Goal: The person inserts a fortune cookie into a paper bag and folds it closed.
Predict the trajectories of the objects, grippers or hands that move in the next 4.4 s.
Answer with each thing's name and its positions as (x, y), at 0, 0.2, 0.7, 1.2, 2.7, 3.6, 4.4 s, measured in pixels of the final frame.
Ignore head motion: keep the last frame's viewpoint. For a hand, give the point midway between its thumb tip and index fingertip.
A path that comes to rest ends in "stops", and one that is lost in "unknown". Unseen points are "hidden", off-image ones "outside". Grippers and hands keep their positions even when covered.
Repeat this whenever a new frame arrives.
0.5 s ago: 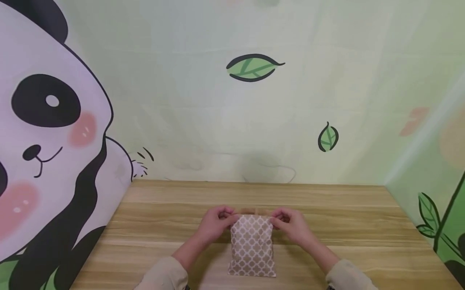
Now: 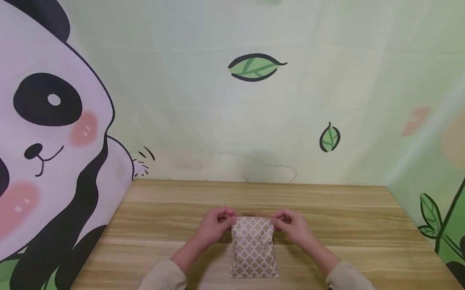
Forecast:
brown and white patterned paper bag: (254, 246) (255, 248) (254, 249) (253, 248) (253, 251) (259, 255) (258, 255)
left hand: (234, 212) (235, 212) (236, 214) (234, 213) (240, 214) (240, 223) (241, 220)
right hand: (266, 214) (266, 214) (266, 214) (265, 214) (264, 215) (264, 216) (249, 216)

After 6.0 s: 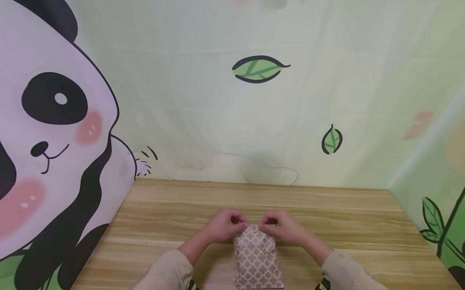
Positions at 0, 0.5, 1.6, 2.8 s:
right hand: (255, 221) (261, 222) (259, 224) (265, 226)

